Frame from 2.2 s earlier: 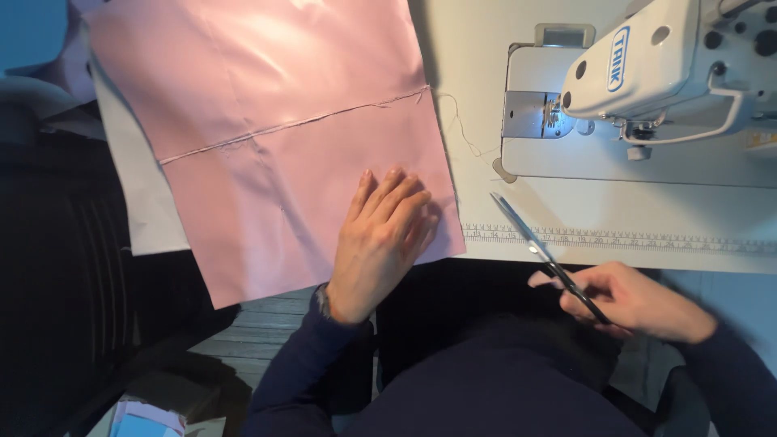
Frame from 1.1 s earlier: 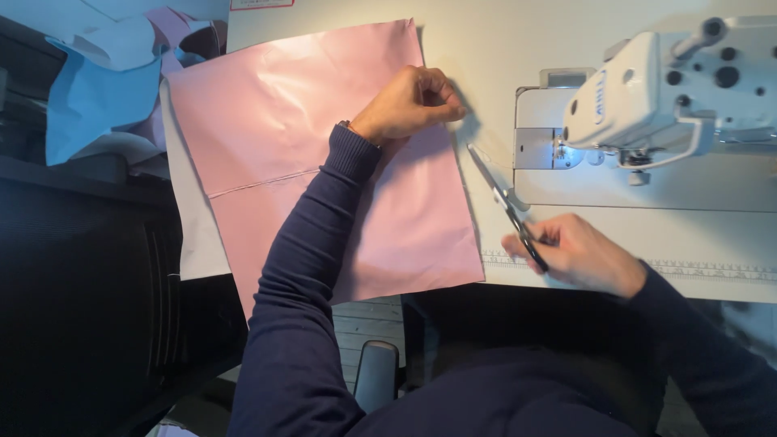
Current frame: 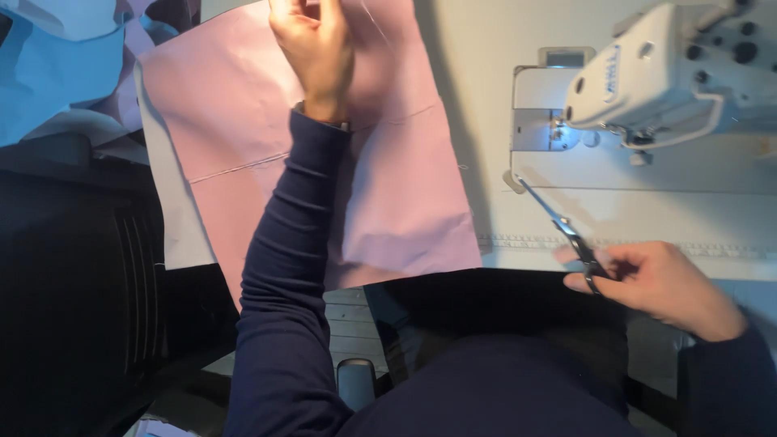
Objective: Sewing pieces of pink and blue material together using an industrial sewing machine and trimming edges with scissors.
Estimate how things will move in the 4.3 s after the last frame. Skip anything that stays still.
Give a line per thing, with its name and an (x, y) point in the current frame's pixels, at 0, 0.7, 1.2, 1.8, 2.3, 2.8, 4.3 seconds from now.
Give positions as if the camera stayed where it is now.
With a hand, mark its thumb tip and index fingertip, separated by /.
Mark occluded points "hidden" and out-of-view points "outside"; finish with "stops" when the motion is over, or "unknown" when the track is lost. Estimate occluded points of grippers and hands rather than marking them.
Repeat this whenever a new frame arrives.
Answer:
pink, blue and white sewn fabric piece: (318, 148) (318, 148) (318, 148) (318, 148) (318, 148) (318, 148) outside
black-handled scissors: (571, 237) (534, 233) (514, 229) (512, 236) (517, 230) (631, 255) (734, 235)
left hand: outside (618, 61)/(615, 62) (674, 33)/(671, 52) (682, 23)/(672, 56) (683, 20)/(669, 58) unknown
right hand: (573, 283)/(568, 263) (529, 272)/(537, 280) (513, 258)/(509, 268) (529, 242)/(523, 281) (531, 236)/(528, 276) (641, 304)/(647, 301) (533, 310)/(539, 268)

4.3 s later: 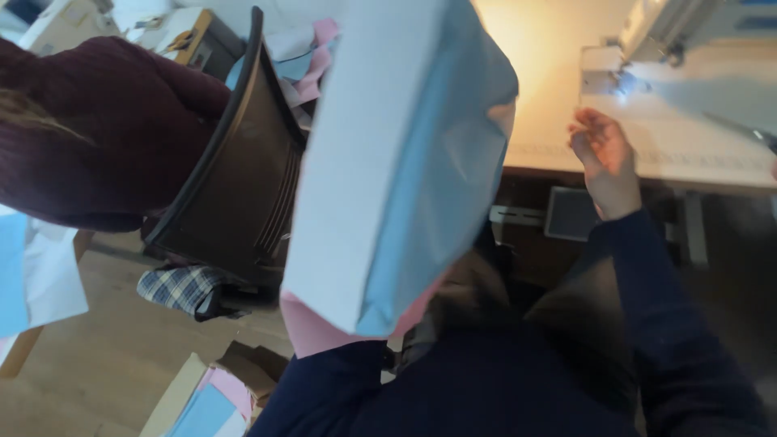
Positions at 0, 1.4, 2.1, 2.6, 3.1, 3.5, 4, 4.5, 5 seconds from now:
pink, blue and white sewn fabric piece: (395, 170) (578, 308) (626, 288) (659, 260) (666, 277) (630, 283) (645, 262) (628, 214) (613, 208)
black-handled scissors: (753, 134) (753, 134) (753, 134) (753, 134) (753, 134) (753, 134) (753, 134) (750, 144) (748, 153)
left hand: (345, 55)/(357, 40) (638, 232)/(645, 227) (661, 246)/(679, 236) (653, 238)/(677, 226) (641, 199)/(652, 196) (633, 244)/(624, 247) (706, 235)/(709, 233) (650, 192)/(643, 201) (639, 191)/(634, 194)
right hand: (570, 140)/(576, 116) (666, 331)/(643, 323) (711, 275)/(693, 272) outside/(775, 266) (720, 256)/(730, 230) (743, 250)/(727, 254) (760, 209)/(750, 211) (761, 153)/(765, 163) (747, 174)/(761, 167)

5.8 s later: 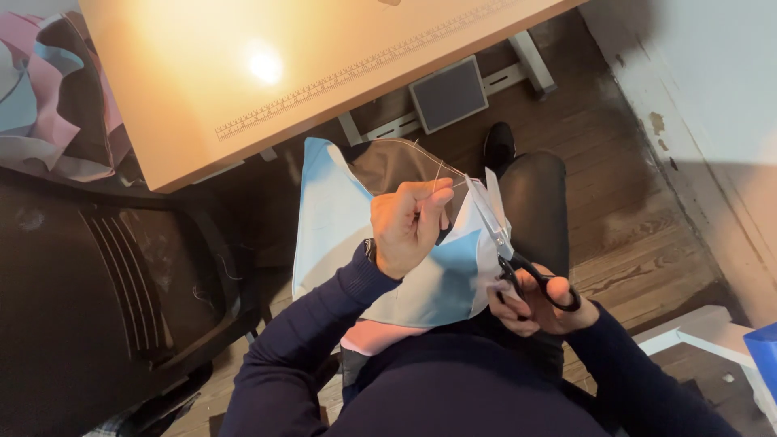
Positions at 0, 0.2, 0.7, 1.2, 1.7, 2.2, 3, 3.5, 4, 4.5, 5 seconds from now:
pink, blue and white sewn fabric piece: (401, 255) (400, 259) (402, 278) (402, 278) (437, 308) (442, 385) (423, 434) (440, 369) outside outside hidden
black-handled scissors: (507, 252) (499, 250) (617, 43) outside (741, 138) stops
left hand: (444, 188)/(442, 186) (446, 193)/(443, 190) (409, 197)/(413, 193) (406, 204)/(410, 200) (481, 122)/(456, 48) (432, 234)/(444, 209) (386, 152)/(403, 104) (404, 126)/(423, 89) (450, 136)/(465, 103) unknown
right hand: (574, 285)/(528, 310) (547, 285)/(521, 304) (585, 85)/(600, 95) (570, 19)/outside (479, 209)/(463, 205) (479, 245)/(460, 232) (476, 265)/(457, 250) (483, 268)/(465, 261) (524, 307)/(529, 307) (698, 254)/(703, 271) (711, 231)/(715, 245)

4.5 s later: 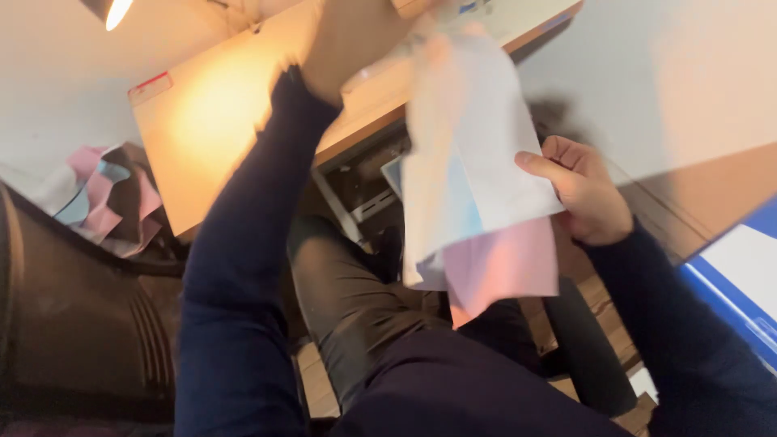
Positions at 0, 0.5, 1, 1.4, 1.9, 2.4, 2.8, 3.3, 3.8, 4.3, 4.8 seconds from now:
pink, blue and white sewn fabric piece: (476, 170) (498, 210) (368, 270) (355, 265) (364, 208) (341, 191) (346, 199) (472, 173) (439, 302) (313, 406) (309, 389)
right hand: (525, 159)/(535, 170) (492, 123)/(503, 133) (502, 182)/(494, 148) (473, 176)/(468, 166) (501, 170)/(498, 163) (499, 178)/(497, 171) (503, 171)/(503, 168) (549, 242)/(536, 240) (491, 314)/(497, 306) (427, 371)/(427, 361) (421, 359)/(420, 348)

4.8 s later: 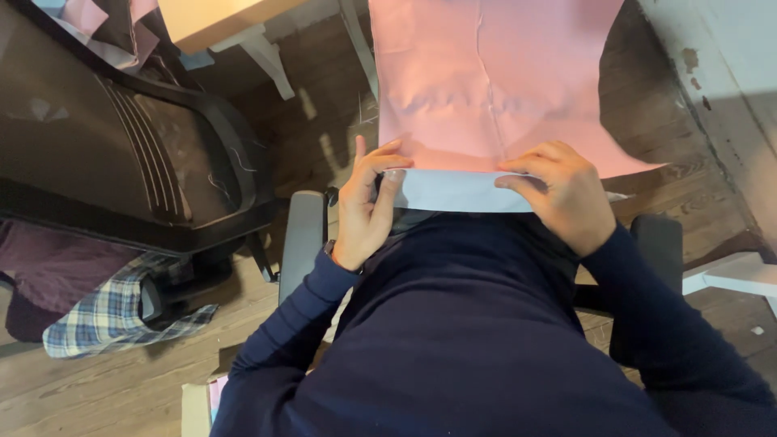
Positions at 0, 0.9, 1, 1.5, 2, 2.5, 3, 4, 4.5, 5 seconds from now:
pink, blue and white sewn fabric piece: (492, 103) (488, 123) (493, 121) (490, 116) (496, 116) (501, 120) (509, 113) (321, 32) (309, 14) (311, 8)
left hand: (400, 172)/(408, 167) (382, 158)/(397, 146) (382, 159)/(400, 149) (396, 173)/(401, 158) (394, 155)/(394, 158) (381, 156)/(388, 154) (367, 143)/(371, 145) outside outside outside
right hand: (503, 185)/(505, 172) (514, 189)/(517, 183) (516, 189)/(518, 183) (517, 192)/(521, 186) (511, 198)/(514, 191) (521, 209)/(529, 203) (526, 207)/(530, 199) (415, 40)/(419, 49) stops

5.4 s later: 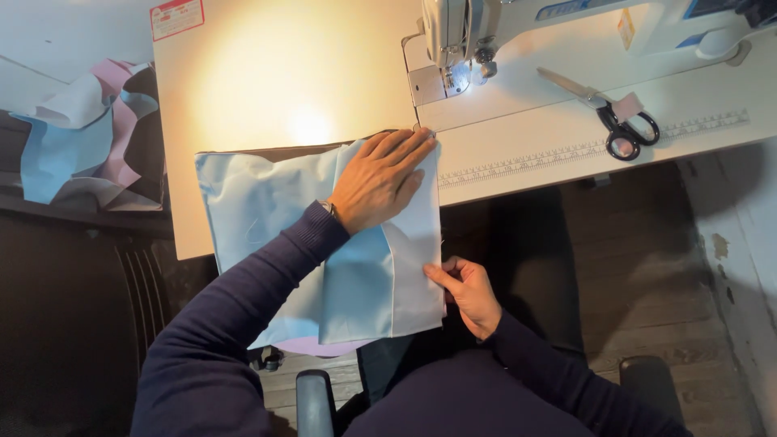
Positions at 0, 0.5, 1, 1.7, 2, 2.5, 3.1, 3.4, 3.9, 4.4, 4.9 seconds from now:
pink, blue and white sewn fabric piece: (325, 237) (357, 217) (350, 193) (347, 201) (344, 201) (346, 199) (337, 217) (336, 224) (334, 212) (341, 222) (346, 210)
left hand: (419, 175)/(432, 137) (458, 158)/(451, 100) (453, 130)/(443, 73) (441, 137)/(441, 92) (432, 134)/(431, 92) (436, 136)/(434, 97) (428, 164)/(432, 120) (428, 172)/(431, 125) (427, 173)/(429, 129) (429, 175)/(423, 138) (442, 173)/(423, 118)
right hand: (430, 268)/(435, 274) (462, 242)/(468, 249) (459, 230)/(464, 236) (457, 227)/(462, 233) (459, 223)/(465, 230) (463, 225)/(471, 231) (451, 258)/(467, 267) (453, 270)/(469, 276) (453, 183)/(446, 175) (438, 124)/(443, 129) (434, 112)/(444, 108)

